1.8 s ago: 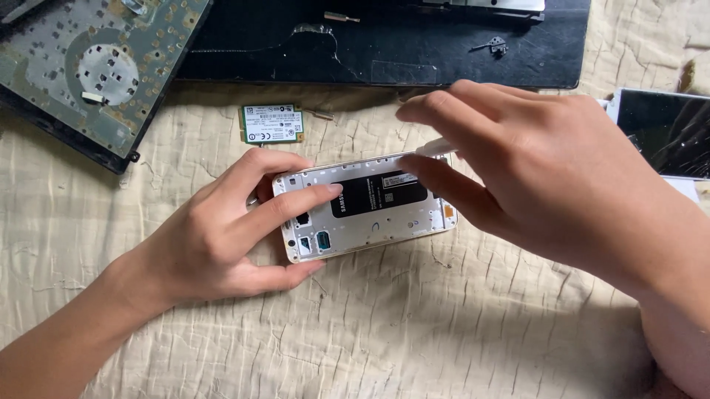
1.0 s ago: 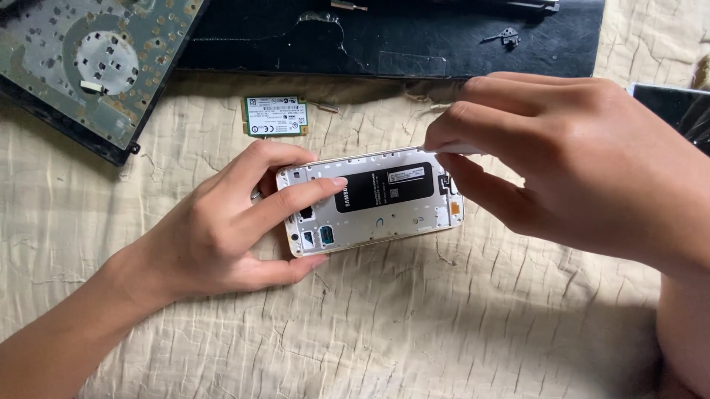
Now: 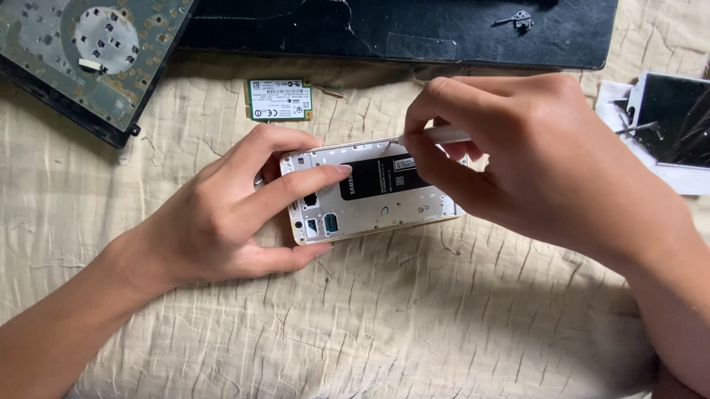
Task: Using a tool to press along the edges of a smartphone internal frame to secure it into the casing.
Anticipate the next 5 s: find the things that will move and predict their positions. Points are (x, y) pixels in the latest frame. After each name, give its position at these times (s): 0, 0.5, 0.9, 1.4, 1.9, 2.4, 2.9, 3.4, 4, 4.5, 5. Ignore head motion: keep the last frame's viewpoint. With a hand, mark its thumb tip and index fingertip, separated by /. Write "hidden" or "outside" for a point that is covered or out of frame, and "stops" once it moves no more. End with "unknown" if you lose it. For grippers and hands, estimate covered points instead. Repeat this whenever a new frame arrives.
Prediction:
white precision screwdriver: (440, 135) (433, 127) (431, 130) (416, 132) (419, 137) (419, 139) (420, 132) (415, 139) (411, 142) (418, 134) (432, 121)
left hand: (332, 242)/(335, 170) (331, 243)/(332, 158) (332, 244)/(331, 157) (333, 244)/(329, 156) (332, 243)/(328, 152) (333, 241)/(323, 155) (329, 241)/(324, 150) (325, 245)/(330, 150) stops
right hand: (416, 141)/(428, 145) (394, 120)/(369, 84) (374, 122)/(421, 134) (390, 137)/(333, 78) (408, 133)/(368, 97) (391, 135)/(394, 119) (409, 129)/(383, 105) (379, 140)/(398, 133) (378, 146)/(395, 128) (406, 131)/(383, 108) (394, 127)/(412, 116)

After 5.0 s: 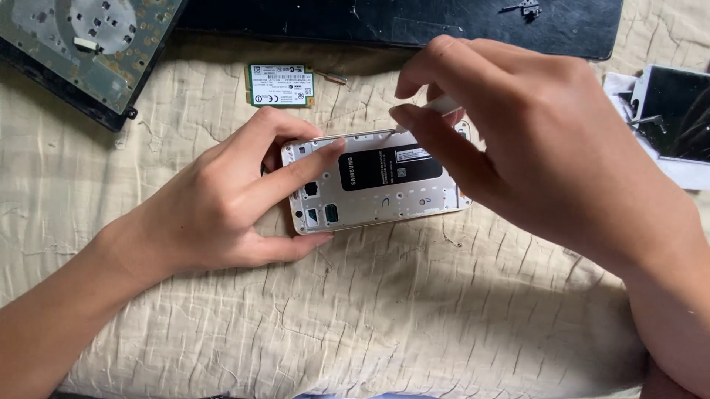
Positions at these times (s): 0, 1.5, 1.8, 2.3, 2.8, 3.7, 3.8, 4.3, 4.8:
opened Samsung phone body with silver frame: (375, 181) (367, 192) (366, 193) (372, 196) stops
white precision screwdriver: (442, 105) (387, 138) (379, 146) (373, 146) (369, 147) hidden hidden hidden hidden
left hand: (331, 233)/(336, 138) (343, 240)/(328, 154) (343, 238)/(329, 155) (338, 241)/(327, 149) (336, 244)/(321, 151) (335, 242)/(325, 147) (336, 244)/(326, 147) (336, 247)/(322, 149) (338, 250)/(327, 146)
right hand: (403, 111)/(422, 99) (372, 125)/(357, 122) (362, 140)/(346, 128) (371, 138)/(358, 130) (342, 165)/(377, 145) (366, 145)/(381, 153) (375, 148)/(360, 134) (374, 154)/(366, 144) (369, 157)/(375, 148)

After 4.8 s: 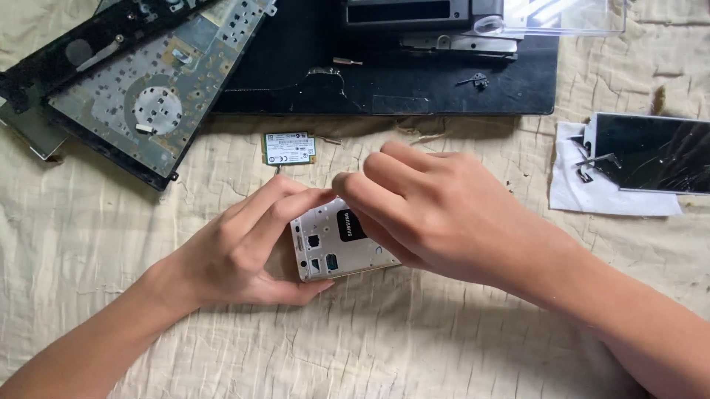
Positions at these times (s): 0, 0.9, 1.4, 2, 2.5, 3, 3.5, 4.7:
white precision screwdriver: hidden hidden hidden hidden (448, 170) (433, 154) (408, 182) hidden
left hand: (337, 280)/(323, 193) (333, 281)/(314, 184) (327, 279)/(307, 188) (329, 280)/(312, 187) (335, 282)/(315, 191) (336, 282)/(318, 195) (338, 283)/(330, 213) (338, 278)/(326, 205)
right hand: (356, 200)/(360, 193) (362, 209)/(357, 189) (361, 213)/(359, 195) (360, 217)/(361, 199) (397, 193)/(417, 187) (406, 167)/(425, 161) (398, 173)/(394, 169) (352, 191)/(353, 189)

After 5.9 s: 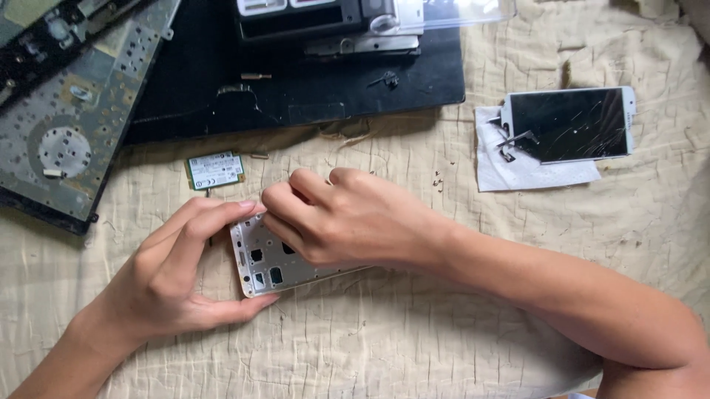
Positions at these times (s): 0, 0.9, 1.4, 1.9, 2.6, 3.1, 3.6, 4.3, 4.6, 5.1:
white precision screwdriver: hidden hidden (436, 160) (444, 163) (364, 165) hidden hidden (374, 172) (432, 147) (445, 143)
left hand: (280, 296)/(245, 206) (271, 299)/(240, 210) (275, 301)/(246, 221) (279, 299)/(248, 220) (280, 297)/(237, 224) (279, 298)/(236, 223) (276, 295)/(237, 217) (278, 289)/(238, 208) stops
right hand: (285, 203)/(283, 200) (309, 157)/(319, 179) (500, 160)/(479, 170) (526, 169)/(507, 159) (374, 164)/(387, 178) (319, 198)/(333, 197) (311, 193)/(312, 191) (406, 139)/(371, 159) (437, 147)/(455, 165) (466, 135)/(490, 157)

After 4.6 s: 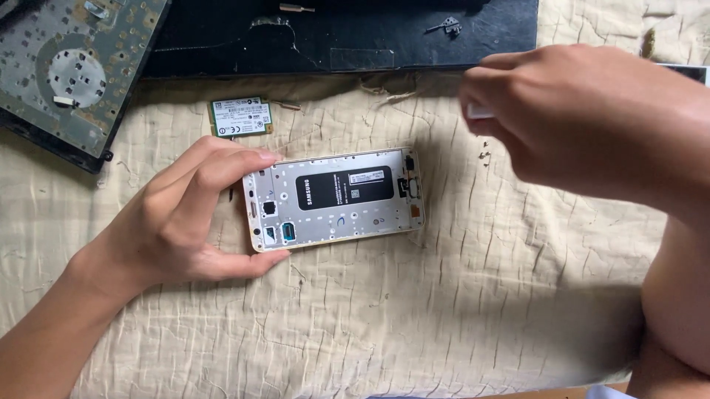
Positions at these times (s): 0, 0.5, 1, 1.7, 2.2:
white precision screwdriver: (480, 112) (494, 109) (495, 108) hidden hidden
right hand: (487, 112)/(503, 136) (522, 102)/(546, 130) (515, 105)/(553, 133) (406, 142)/(406, 152) (391, 157)/(381, 136)

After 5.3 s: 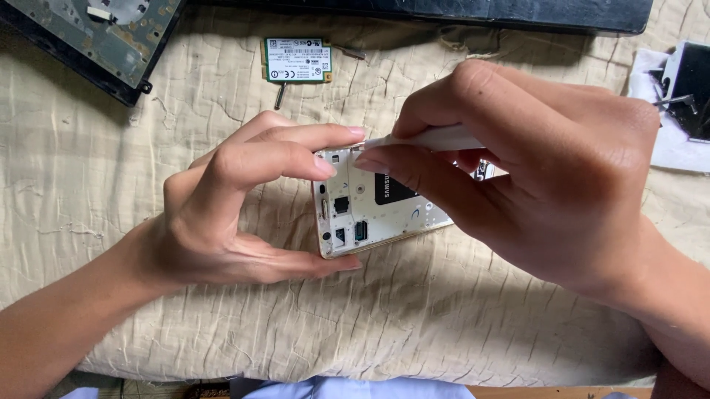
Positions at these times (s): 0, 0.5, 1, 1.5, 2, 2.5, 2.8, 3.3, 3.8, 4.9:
white precision screwdriver: hidden (400, 155) (399, 158) (397, 161) (410, 149) (394, 151) (394, 149) (383, 154) (393, 153) (395, 147)
left hand: (365, 264)/(315, 161) (361, 257)/(315, 168) (359, 254)/(321, 178) (363, 247)/(323, 152) (361, 251)/(323, 144) (357, 250)/(323, 151) (358, 251)/(323, 152) (358, 246)/(321, 143) (359, 249)/(320, 141) (358, 248)/(321, 134)

